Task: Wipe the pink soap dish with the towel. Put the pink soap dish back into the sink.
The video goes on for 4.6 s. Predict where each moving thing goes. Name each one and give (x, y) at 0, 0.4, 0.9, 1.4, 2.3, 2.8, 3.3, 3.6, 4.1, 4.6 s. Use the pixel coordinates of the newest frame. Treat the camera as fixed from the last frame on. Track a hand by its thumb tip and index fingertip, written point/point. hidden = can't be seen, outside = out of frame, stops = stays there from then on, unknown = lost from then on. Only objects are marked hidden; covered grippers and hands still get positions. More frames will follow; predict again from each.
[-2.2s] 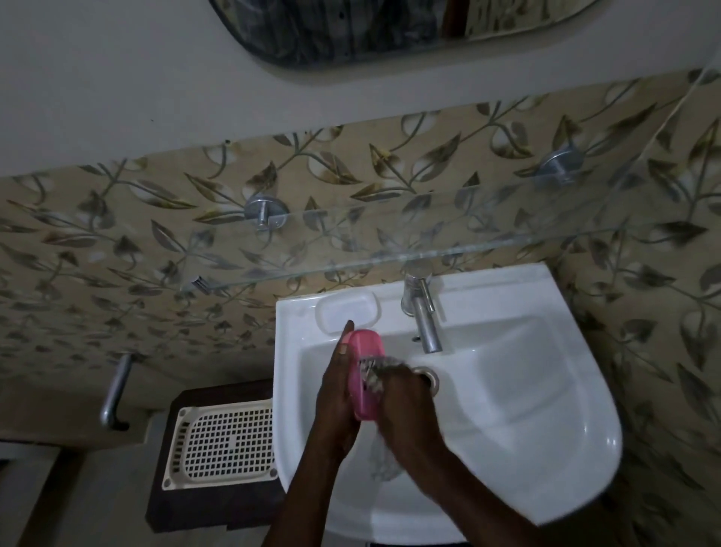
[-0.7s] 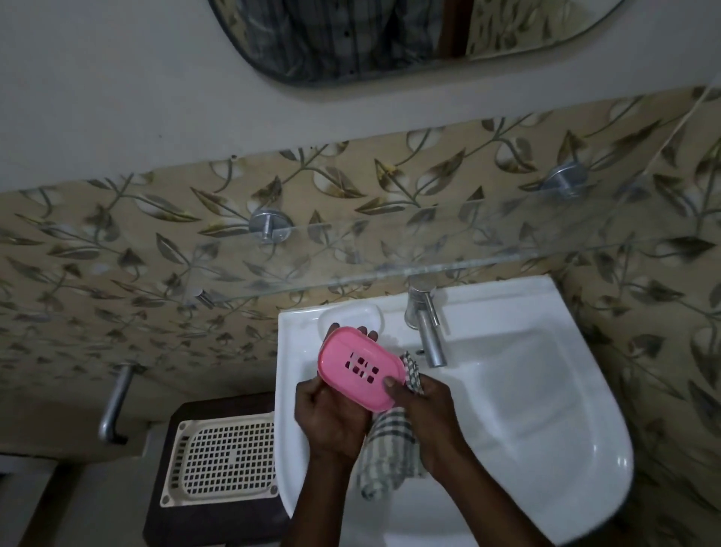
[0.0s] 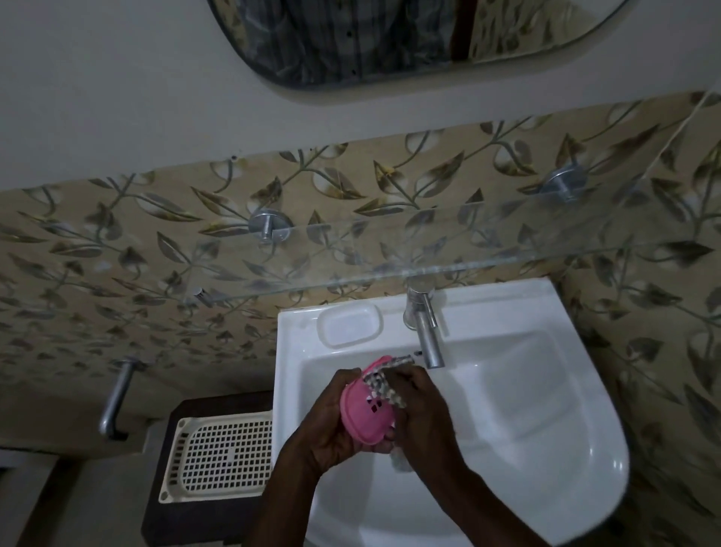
pink soap dish: (371, 404) (373, 405) (355, 382) (349, 379) (365, 372) (481, 341) (485, 307) (484, 307) (475, 314) (486, 310)
green checkered towel: (388, 389) (392, 380) (407, 413) (411, 457) (390, 420) (503, 421) (504, 360) (497, 364) (499, 374) (498, 380)
left hand: (360, 373)/(392, 396) (368, 384)/(396, 402) (341, 372)/(369, 370) (353, 390)/(362, 368) (369, 380)/(376, 366) (475, 358)/(477, 327) (404, 415)/(400, 364) (406, 410)/(381, 365) (416, 429)/(414, 410) (363, 377)/(357, 372)
right hand: (393, 398)/(379, 376) (394, 389)/(381, 390) (401, 370)/(398, 370) (392, 410)/(365, 391) (393, 375)/(384, 375) (485, 345)/(480, 347) (499, 303)/(506, 328) (514, 311)/(518, 335) (496, 332)/(509, 315) (486, 336)/(485, 306)

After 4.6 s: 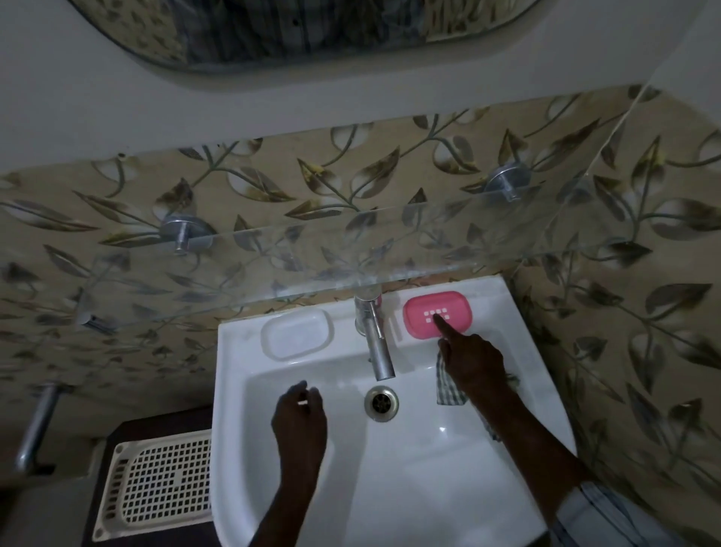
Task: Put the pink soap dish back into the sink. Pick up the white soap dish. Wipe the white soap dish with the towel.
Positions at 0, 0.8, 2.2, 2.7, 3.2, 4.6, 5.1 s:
white soap dish with floral label: (296, 334) (283, 332) (353, 434) (354, 436) (349, 418) (341, 397) (346, 410)
green checkered towel: (453, 385) (449, 397) (418, 411) (361, 488) (356, 443) (359, 456) (377, 455)
left hand: (312, 391)/(306, 386) (268, 357)/(269, 372) (317, 419)/(318, 425) (343, 398)/(379, 425) (372, 401)/(384, 414) (342, 380)/(348, 360) (310, 387)/(333, 360)
right hand: (441, 339)/(439, 308) (441, 358)/(448, 324) (418, 401)/(417, 387) (362, 468)/(334, 460) (347, 452)/(326, 441) (350, 401)/(338, 405) (345, 422)/(347, 414)

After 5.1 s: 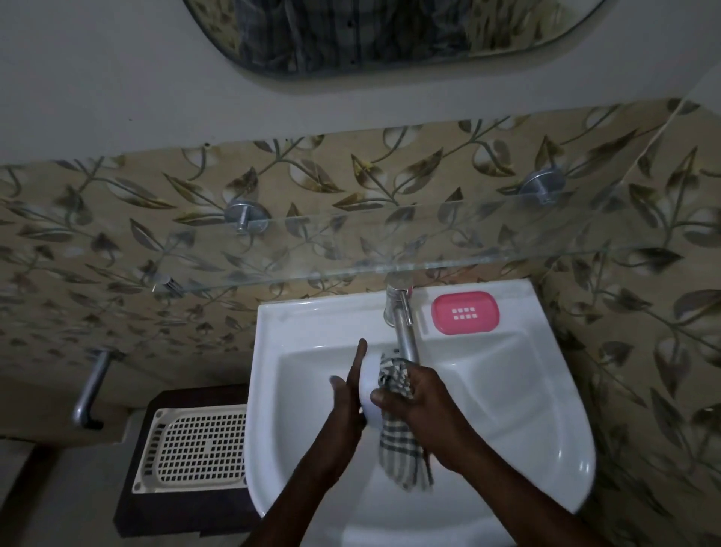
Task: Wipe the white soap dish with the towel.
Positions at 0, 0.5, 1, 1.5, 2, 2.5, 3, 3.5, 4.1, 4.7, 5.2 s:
white soap dish with floral label: (374, 386) (379, 377) (364, 400) (357, 405) (377, 396) (368, 388) (375, 347) (347, 368) (349, 377) (345, 346) (327, 349)
green checkered towel: (401, 426) (387, 423) (363, 397) (373, 396) (412, 374) (379, 359) (384, 379) (376, 343) (350, 338) (375, 372) (351, 334)
left hand: (344, 360)/(362, 343) (369, 358)/(402, 379) (339, 360)/(378, 383) (347, 361)/(377, 378) (383, 413)/(378, 387) (375, 404)/(379, 406) (388, 371)/(382, 353) (367, 380)/(372, 375) (369, 365)/(370, 355) (353, 337)/(356, 330) (323, 331)/(353, 336)
right hand: (373, 395)/(376, 388) (385, 380)/(374, 384) (382, 420)/(356, 407) (373, 406)/(361, 403) (410, 375)/(399, 359) (386, 375)/(374, 353) (410, 365)/(391, 350) (365, 367)/(349, 337) (352, 339)/(333, 319) (374, 331)/(357, 329) (320, 360)/(333, 322)

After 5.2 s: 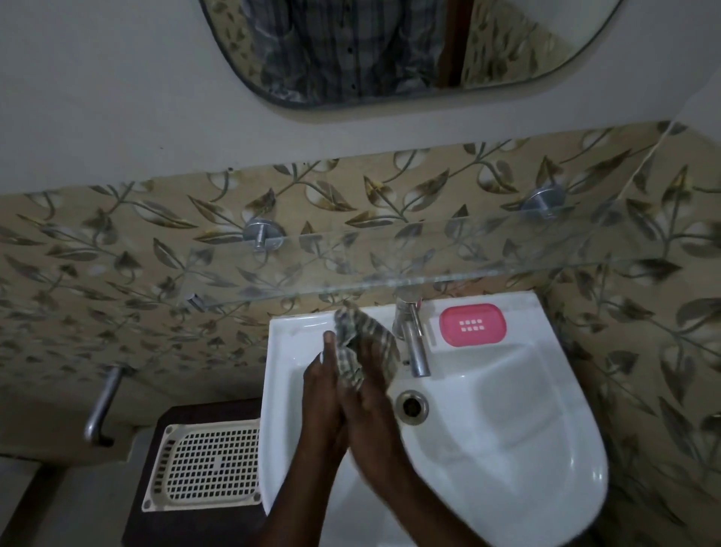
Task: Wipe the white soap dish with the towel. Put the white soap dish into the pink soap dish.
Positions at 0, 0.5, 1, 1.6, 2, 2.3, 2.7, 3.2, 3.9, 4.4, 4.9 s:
pink soap dish: (472, 324) (472, 324) (472, 324) (472, 324) (472, 324) (472, 324) (465, 337) (453, 378) (433, 372) (413, 358) (440, 359)
white soap dish with floral label: (341, 361) (353, 363) (341, 456) (374, 367) (487, 309) (473, 319) (470, 322) (465, 352) (441, 347) (421, 340) (438, 340)
green checkered towel: (365, 346) (391, 320) (333, 342) (331, 333) stops
left hand: (337, 344)/(366, 348) (337, 349)/(349, 340) (326, 453)/(339, 442) (377, 387)/(378, 363) (412, 346)/(409, 321) (387, 363)/(382, 341) (401, 388)/(402, 380) (426, 337)/(460, 327) (401, 330)/(426, 319) (423, 323)/(402, 308) (414, 341)/(406, 331)
right hand: (336, 372)/(347, 334) (381, 332)/(369, 324) (360, 338)/(356, 319) (343, 373)/(373, 340) (472, 341)/(494, 285) (483, 348)/(465, 292) (476, 354)/(468, 299) (455, 385)/(448, 304) (436, 364)/(438, 305) (441, 337)/(443, 304) (466, 337)/(467, 331)

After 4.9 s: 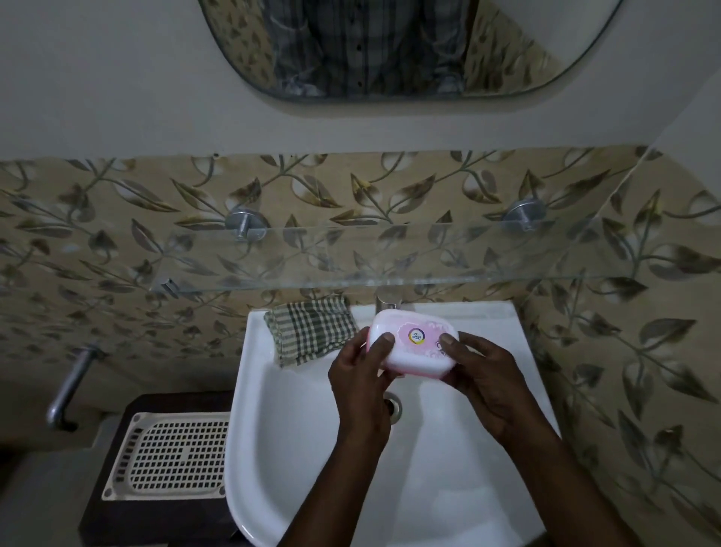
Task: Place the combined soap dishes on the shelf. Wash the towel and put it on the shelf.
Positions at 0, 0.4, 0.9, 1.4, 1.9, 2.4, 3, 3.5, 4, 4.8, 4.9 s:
pink soap dish: (412, 361) (413, 341) (390, 251) (399, 262) stops
white soap dish with floral label: (413, 342) (412, 320) (389, 224) (399, 238) stops
green checkered towel: (310, 329) (310, 329) (310, 329) (310, 329) (310, 329) (303, 334) (351, 392) (355, 410) (334, 421) (371, 388) (375, 388)
left hand: (390, 341)/(383, 332) (374, 325)/(361, 314) (358, 207)/(344, 218) (372, 216)/(357, 232) (292, 381)/(304, 381) (311, 383)/(317, 379) (342, 367)/(345, 360) (354, 395)/(361, 387) (336, 394)/(351, 391) (322, 355)/(336, 374) (313, 345)/(327, 388)
right hand: (440, 341)/(442, 335) (448, 319)/(457, 305) (423, 207)/(432, 212) (427, 220)/(437, 226) (345, 358)/(337, 337) (334, 363)/(325, 357) (361, 375)/(356, 377) (377, 389)/(366, 400) (352, 357)/(359, 327) (395, 358)/(405, 352) (394, 354)/(396, 334)

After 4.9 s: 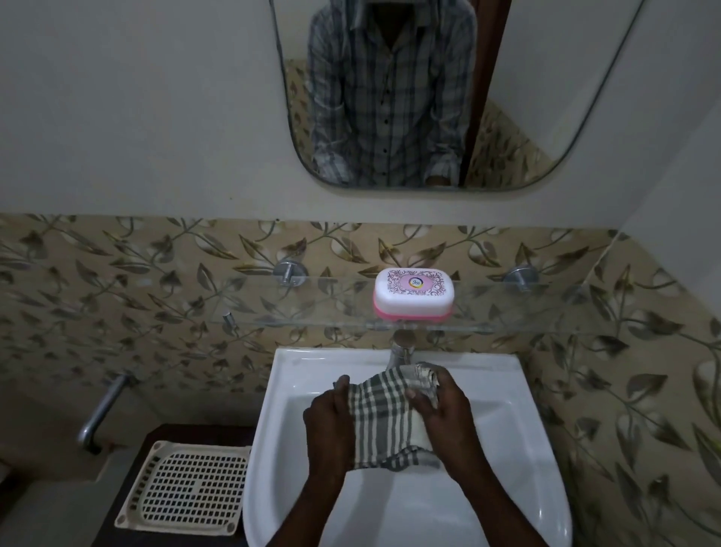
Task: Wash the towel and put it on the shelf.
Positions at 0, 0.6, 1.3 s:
green checkered towel: (390, 418) (349, 420) (156, 473)
left hand: (338, 378)/(347, 418) (329, 421)/(329, 406) (144, 476)/(136, 477)
right hand: (407, 390)/(410, 372) (370, 384)/(364, 376) (197, 477)/(215, 460)

